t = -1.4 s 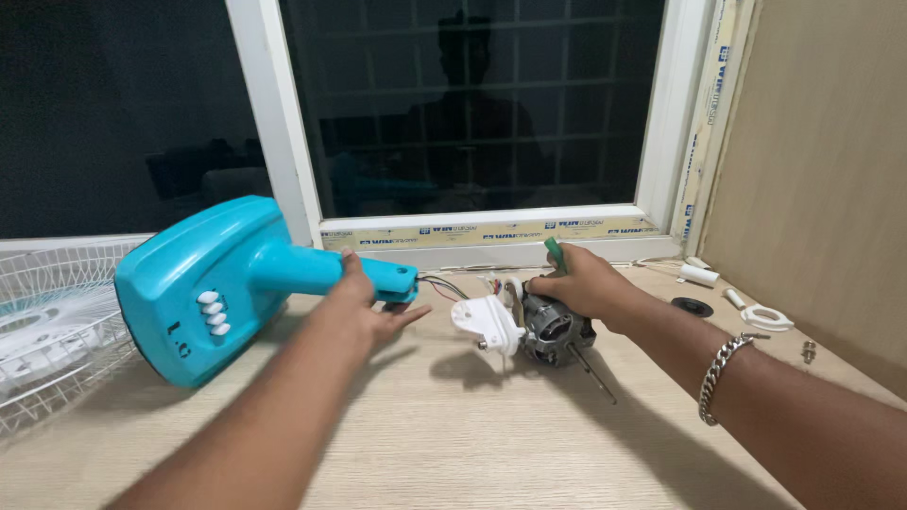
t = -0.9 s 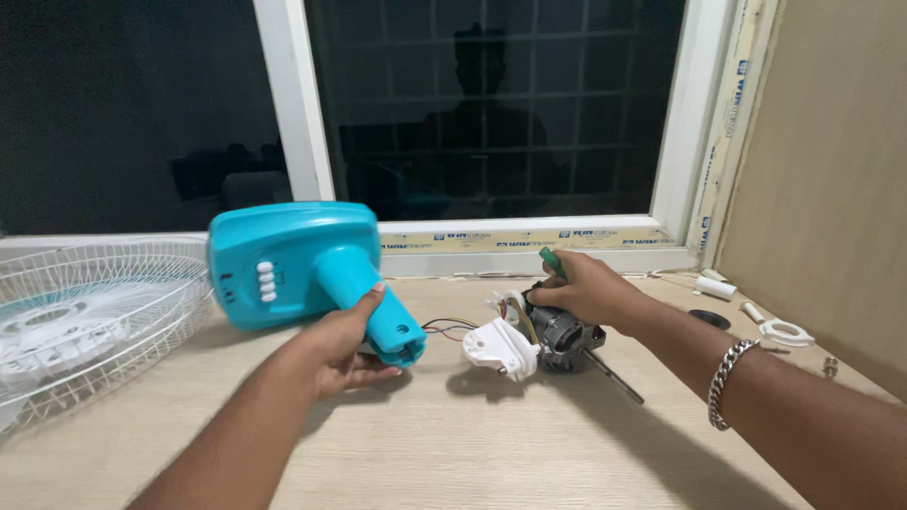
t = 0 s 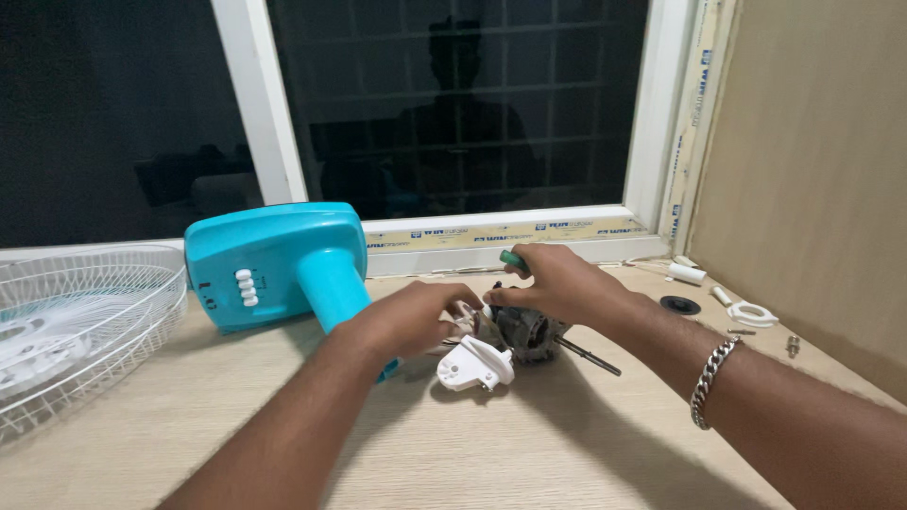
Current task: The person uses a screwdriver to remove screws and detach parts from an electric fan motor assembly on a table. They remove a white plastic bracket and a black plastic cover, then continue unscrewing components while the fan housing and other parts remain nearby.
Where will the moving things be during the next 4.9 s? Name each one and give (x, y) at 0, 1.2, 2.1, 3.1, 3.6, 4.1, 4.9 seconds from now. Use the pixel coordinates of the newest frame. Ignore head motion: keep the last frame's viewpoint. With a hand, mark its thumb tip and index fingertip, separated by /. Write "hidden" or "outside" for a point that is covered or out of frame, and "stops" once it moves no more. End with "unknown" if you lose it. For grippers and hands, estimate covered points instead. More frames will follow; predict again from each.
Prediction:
fan motor assembly with white bracket: (519, 330) (510, 311) (508, 317) (512, 308) stops
green screwdriver: (513, 261) (514, 355) (565, 305) (598, 288) (590, 281) (526, 317) (523, 334)
left hand: (465, 334)/(478, 310) (457, 373)/(437, 354) (476, 352)/(487, 289) (490, 351)/(485, 310) (493, 344)/(485, 299) (486, 338)/(479, 286) (487, 347)/(489, 302)
right hand: (489, 302)/(515, 278) (532, 413)/(498, 349) (545, 352)/(535, 306) (570, 324)/(569, 284) (576, 289)/(564, 285) (515, 336)/(513, 313) (509, 351)/(513, 333)

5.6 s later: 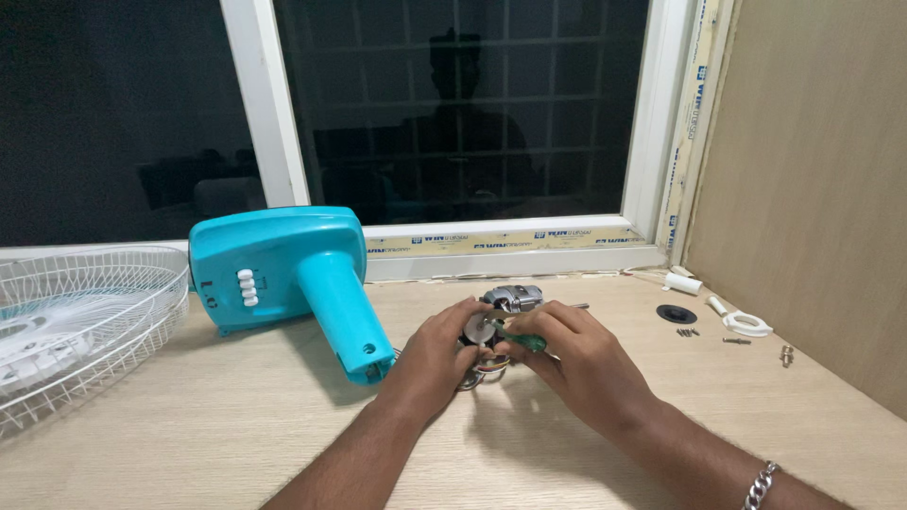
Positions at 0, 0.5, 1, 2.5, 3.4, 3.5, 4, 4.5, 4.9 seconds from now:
fan motor assembly with white bracket: (506, 313) (505, 314) (504, 313) (498, 336) stops
green screwdriver: (522, 339) (524, 334) (522, 336) (507, 297) (493, 285) (489, 286) (494, 284) (489, 279) (500, 273)
right hand: (508, 356)/(512, 334) (512, 353)/(518, 329) (509, 355)/(513, 330) (507, 318)/(492, 265) (480, 298)/(468, 257) (485, 298)/(463, 257) (485, 291)/(476, 260) (487, 295)/(468, 236) (494, 286)/(486, 230)

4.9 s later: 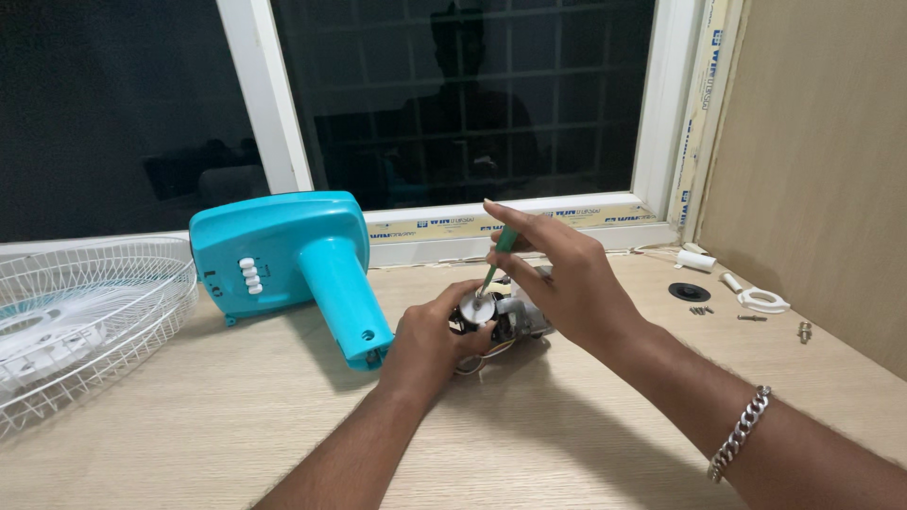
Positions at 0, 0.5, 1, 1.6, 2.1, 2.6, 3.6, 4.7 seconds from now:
green screwdriver: (500, 251) (504, 256) (502, 250) (496, 255) (502, 250) (500, 256) (492, 257) (587, 249)
left hand: (495, 334)/(484, 284) (498, 334)/(484, 290) (492, 336)/(479, 293) (496, 329)/(478, 287) (493, 310)/(481, 289) (493, 297)/(484, 282) (486, 297)/(480, 282) (484, 298)/(479, 283)
right hand: (494, 264)/(485, 206) (493, 268)/(495, 238) (494, 262)/(484, 231) (487, 269)/(470, 221) (496, 261)/(488, 225) (490, 267)/(482, 236) (492, 271)/(466, 209) (592, 241)/(581, 246)

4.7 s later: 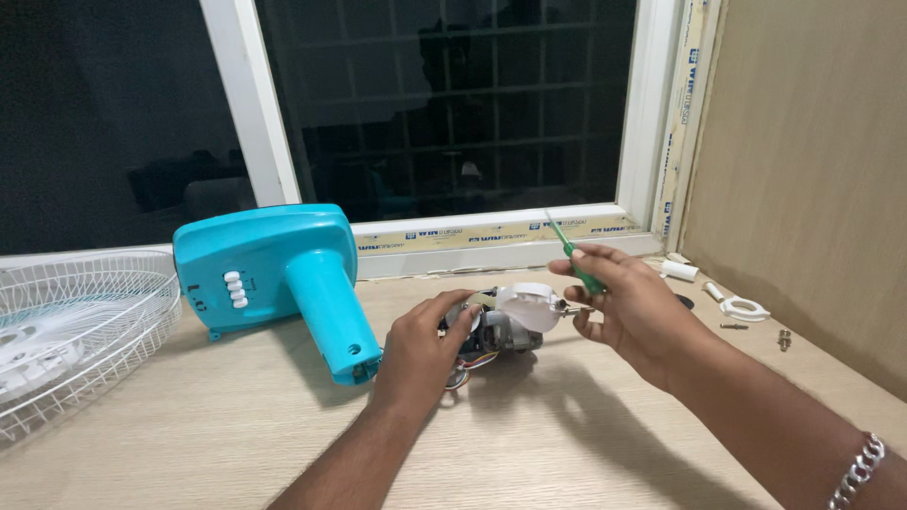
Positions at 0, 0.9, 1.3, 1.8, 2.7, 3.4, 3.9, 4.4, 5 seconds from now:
green screwdriver: (575, 259) (511, 241) (517, 249) (510, 265) (507, 266) (508, 266) (500, 271) (491, 266) (486, 273)
right hand: (580, 252)/(569, 256) (501, 260)/(500, 254) (510, 261)/(513, 248) (495, 280)/(512, 260) (494, 284)/(509, 251) (494, 279)/(506, 250) (493, 286)/(499, 261) (484, 272)/(486, 239) (480, 276)/(474, 253)

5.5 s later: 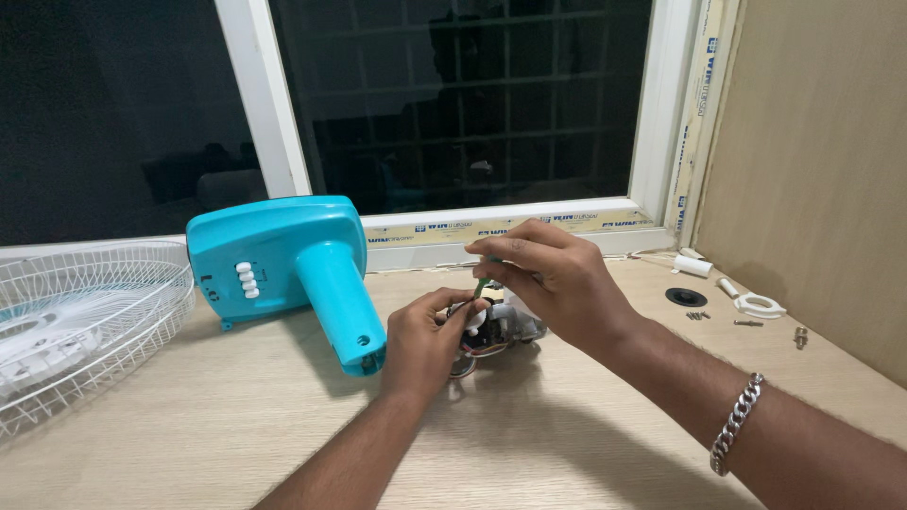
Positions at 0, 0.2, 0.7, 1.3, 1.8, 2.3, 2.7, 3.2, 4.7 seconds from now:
right hand: (485, 275)/(473, 253) (486, 274)/(466, 251) (490, 265)/(475, 231) (493, 267)/(471, 242) (486, 266)/(478, 237) (484, 278)/(473, 248) (487, 272)/(475, 246) (490, 273)/(479, 239) (493, 281)/(483, 249)

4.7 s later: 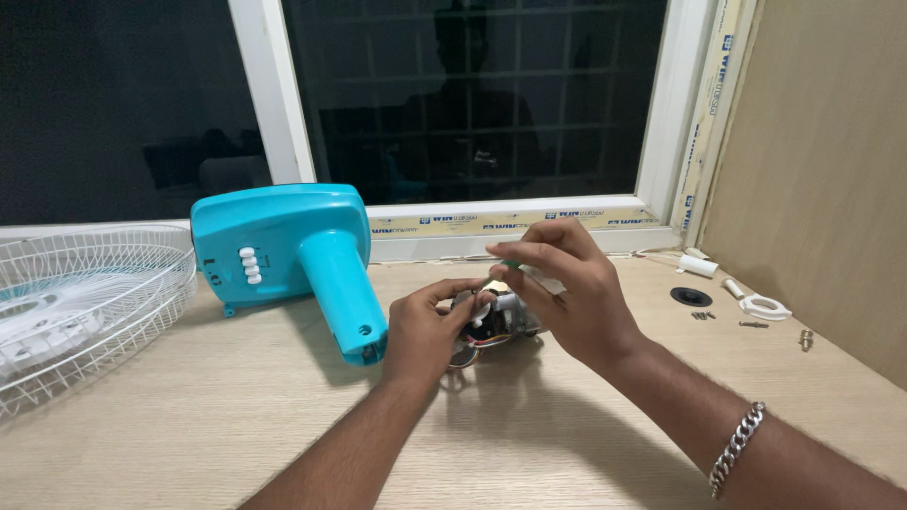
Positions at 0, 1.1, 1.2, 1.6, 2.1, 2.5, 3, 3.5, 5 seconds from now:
fan motor assembly with white bracket: (502, 315) (500, 313) (499, 314) (498, 315) (505, 313) (504, 313) (501, 307) (495, 305) (520, 311)
green screwdriver: (503, 269) (503, 265) (500, 264) (502, 267) (530, 222) (546, 260) (538, 314) (528, 309) (628, 288)
left hand: (478, 298)/(484, 282) (477, 299)/(483, 286) (476, 302)/(480, 288) (478, 298)/(482, 285) (486, 298)/(481, 286) (493, 300)/(490, 285) (494, 305)/(489, 294) (477, 312)/(483, 298) (512, 333)/(518, 309)
right hand: (499, 277)/(491, 245) (501, 276)/(490, 240) (503, 273)/(492, 235) (503, 277)/(492, 241) (535, 235)/(534, 209) (516, 333)/(531, 270) (519, 329)/(525, 312) (510, 332)/(516, 315) (582, 292)/(573, 296)

